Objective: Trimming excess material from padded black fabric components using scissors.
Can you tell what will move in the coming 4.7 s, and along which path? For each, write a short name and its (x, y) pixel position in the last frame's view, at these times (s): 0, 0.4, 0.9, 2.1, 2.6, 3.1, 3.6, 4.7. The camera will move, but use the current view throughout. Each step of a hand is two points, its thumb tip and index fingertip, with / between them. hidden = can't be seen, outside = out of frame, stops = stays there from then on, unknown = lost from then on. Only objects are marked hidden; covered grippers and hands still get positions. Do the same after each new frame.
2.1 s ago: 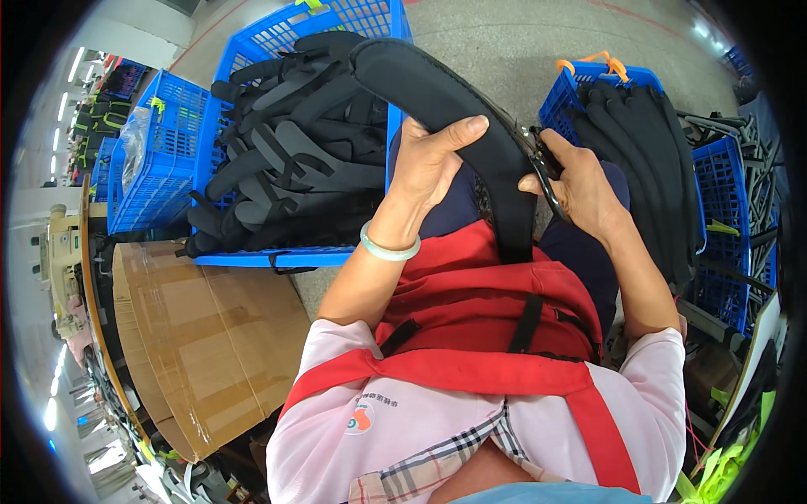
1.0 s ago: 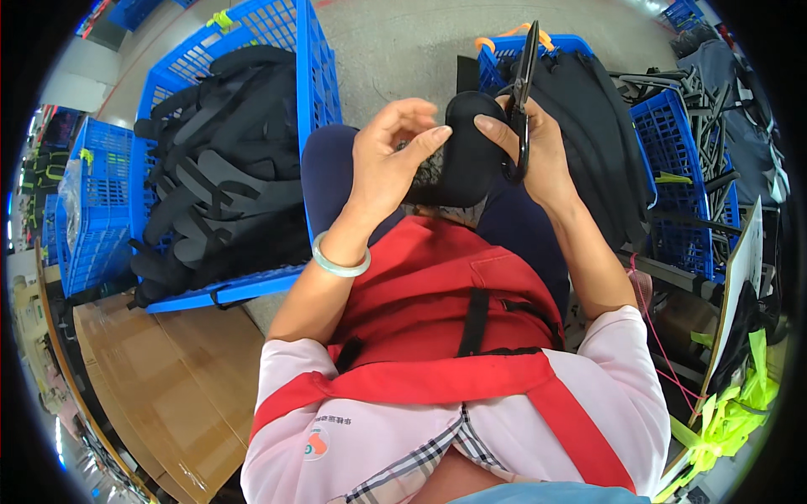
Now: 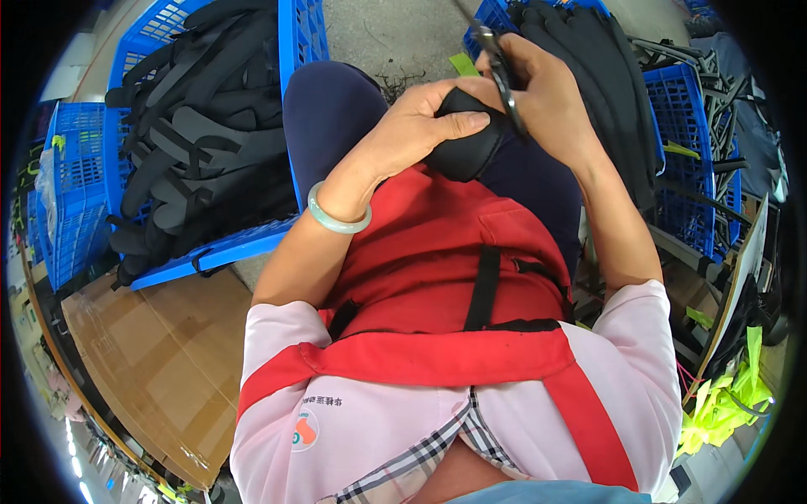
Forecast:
black-handled metal scissors: (496, 63) (525, 104) (510, 118) (565, 153) (589, 182) (602, 197) (601, 191) (507, 137)
curved black padded strap: (464, 139) (441, 119) (440, 116) (486, 147) (507, 170) (522, 192) (527, 188) (394, 42)
left hand: (485, 117)/(493, 107) (452, 87)/(461, 78) (450, 85)/(455, 75) (508, 127)/(512, 115) (531, 171)/(536, 157) (543, 204)/(543, 189) (533, 197)/(539, 178) (447, 97)/(443, 61)
right hand: (466, 80)/(490, 72) (505, 147)/(534, 114) (495, 178)/(528, 136) (547, 203)/(578, 176) (578, 229)/(605, 200) (601, 244)/(630, 211) (604, 234)/(635, 199) (484, 198)/(513, 145)

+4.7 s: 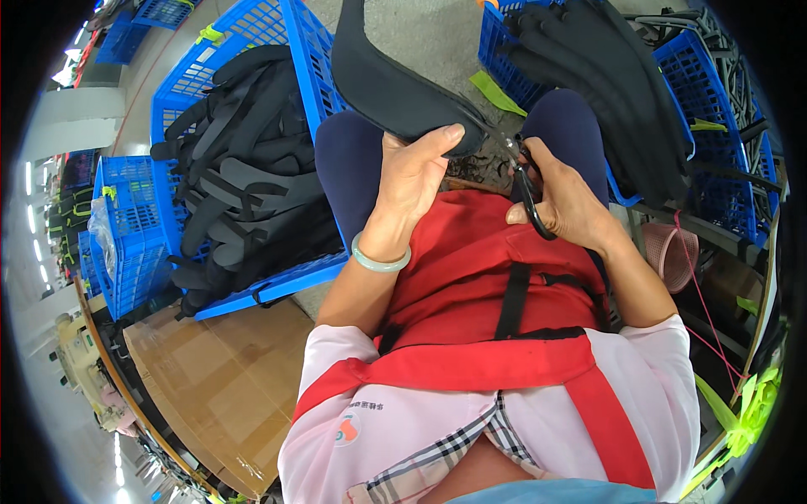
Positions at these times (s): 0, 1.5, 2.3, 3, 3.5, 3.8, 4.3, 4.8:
black-handled metal scissors: (517, 157) (511, 165) (498, 167) (498, 167) (488, 155) stops
left hand: (451, 132)/(441, 99) (440, 128)/(435, 117) (446, 141)/(443, 125) (441, 137)/(438, 122) (426, 129)/(422, 116) (431, 129)/(422, 115) (427, 129)/(420, 114) (431, 135)/(428, 115)
right hand: (501, 220)/(526, 163) (499, 201)/(525, 184) (490, 228)/(512, 171) (482, 201)/(505, 179) (486, 188)/(500, 161) (487, 187)/(500, 156) (488, 202)/(503, 160) (488, 189)/(498, 158)

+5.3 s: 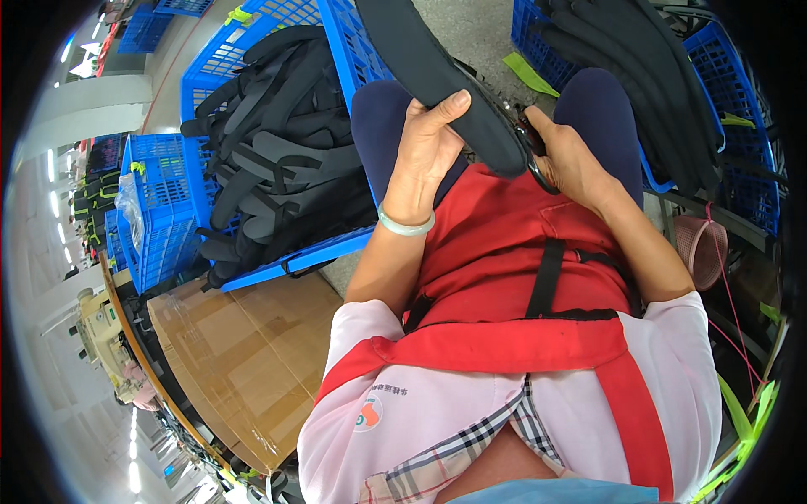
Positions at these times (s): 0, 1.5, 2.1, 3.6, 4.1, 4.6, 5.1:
black-handled metal scissors: (520, 129) (512, 118) (521, 121) (506, 116) (511, 122) (509, 122) (500, 117)
curved black padded strap: (426, 66) (436, 55) (452, 120) (445, 117) (453, 121) (445, 116) (453, 118)
left hand: (465, 95)/(461, 84) (468, 95)/(461, 81) (422, 97)/(416, 81) (429, 98)/(424, 84) (448, 107)/(436, 91) (429, 94)/(423, 81) (440, 101)/(431, 88)
right hand: (521, 157)/(528, 128) (509, 144)/(513, 123) (535, 161)/(531, 129) (510, 152)/(520, 129) (512, 163)/(518, 128) (505, 150)/(513, 130) (499, 149)/(510, 125)

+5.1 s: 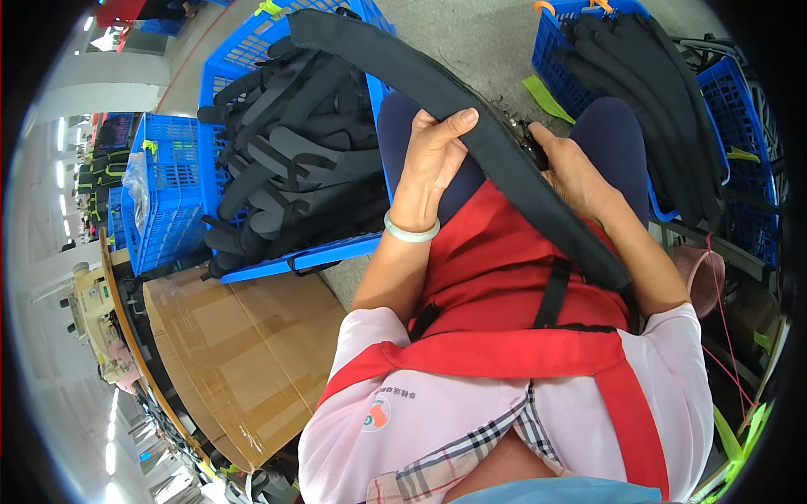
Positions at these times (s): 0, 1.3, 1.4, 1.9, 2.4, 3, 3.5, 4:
black-handled metal scissors: (523, 136) (508, 126) (503, 116) (502, 118) (488, 102) (495, 108) (493, 105) (489, 104)
left hand: (471, 114)/(464, 101) (444, 98)/(441, 81) (447, 102)/(444, 84) (436, 94)/(437, 81) (437, 93)/(436, 76) (429, 88)/(427, 74) (433, 87)/(431, 72) (410, 83)/(414, 72)
right hand: (520, 166)/(532, 145) (513, 154)/(524, 135) (510, 147)/(521, 123) (509, 148)/(518, 132) (499, 135)/(505, 107) (503, 138)/(510, 121) (494, 129)/(500, 111) (500, 138)/(499, 104)

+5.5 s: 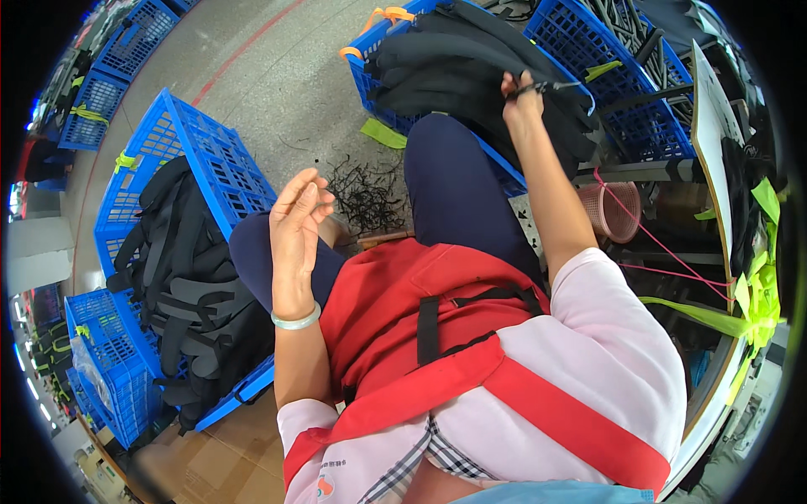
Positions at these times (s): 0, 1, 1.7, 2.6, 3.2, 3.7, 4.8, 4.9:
black-handled metal scissors: (540, 87) (492, 57) (427, 92) (266, 239) (347, 167) (330, 196) (357, 238) (355, 237)
curved black padded strap: hidden hidden (265, 261) (191, 280) (245, 231) (229, 229) (223, 237) (222, 239)
left hand: (311, 189)/(315, 171) (242, 241)/(242, 229) (244, 280)/(248, 280) (167, 305)/(166, 265) (269, 251)/(263, 235) (289, 240)/(280, 229) (288, 249)/(274, 242) (289, 249)/(275, 243)
right hand: (523, 69)/(518, 73) (483, 71)/(494, 69) (415, 113)/(428, 104) (278, 296)/(285, 279) (336, 205)/(347, 208) (319, 235)/(331, 220) (368, 280)/(374, 244) (366, 280)/(373, 243)

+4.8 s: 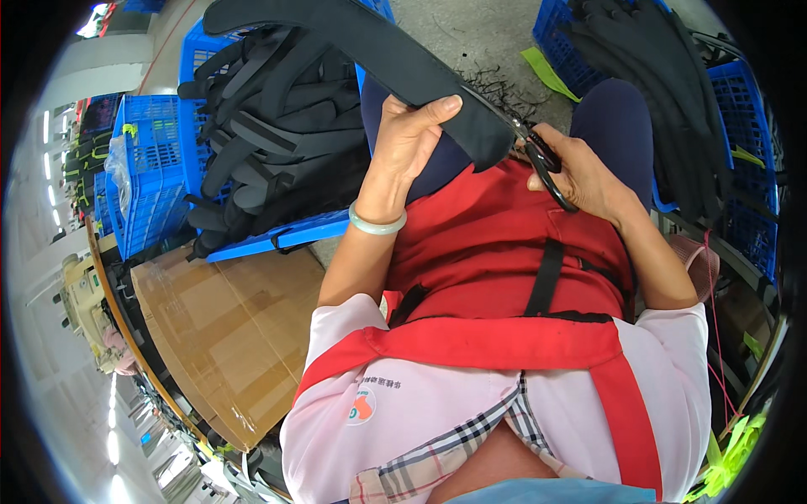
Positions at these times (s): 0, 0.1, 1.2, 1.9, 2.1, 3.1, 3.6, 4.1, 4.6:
black-handled metal scissors: (527, 139) (526, 136) (517, 131) (513, 129) (514, 124) (511, 122) (497, 113) (503, 121) (500, 119)
left hand: (454, 103)/(444, 88) (455, 104)/(445, 89) (457, 104)/(449, 89) (452, 101)/(446, 87) (461, 109)/(456, 93) (433, 91)/(433, 79) (432, 91)/(427, 80) (426, 88)/(420, 77) (431, 96)/(426, 83)
right hand: (519, 184)/(535, 155) (517, 182)/(534, 154) (505, 165)/(528, 145) (497, 168)/(521, 143) (502, 158)/(526, 142) (503, 157)/(524, 139) (507, 156)/(506, 113) (519, 173)/(515, 123) (507, 159)/(507, 121)

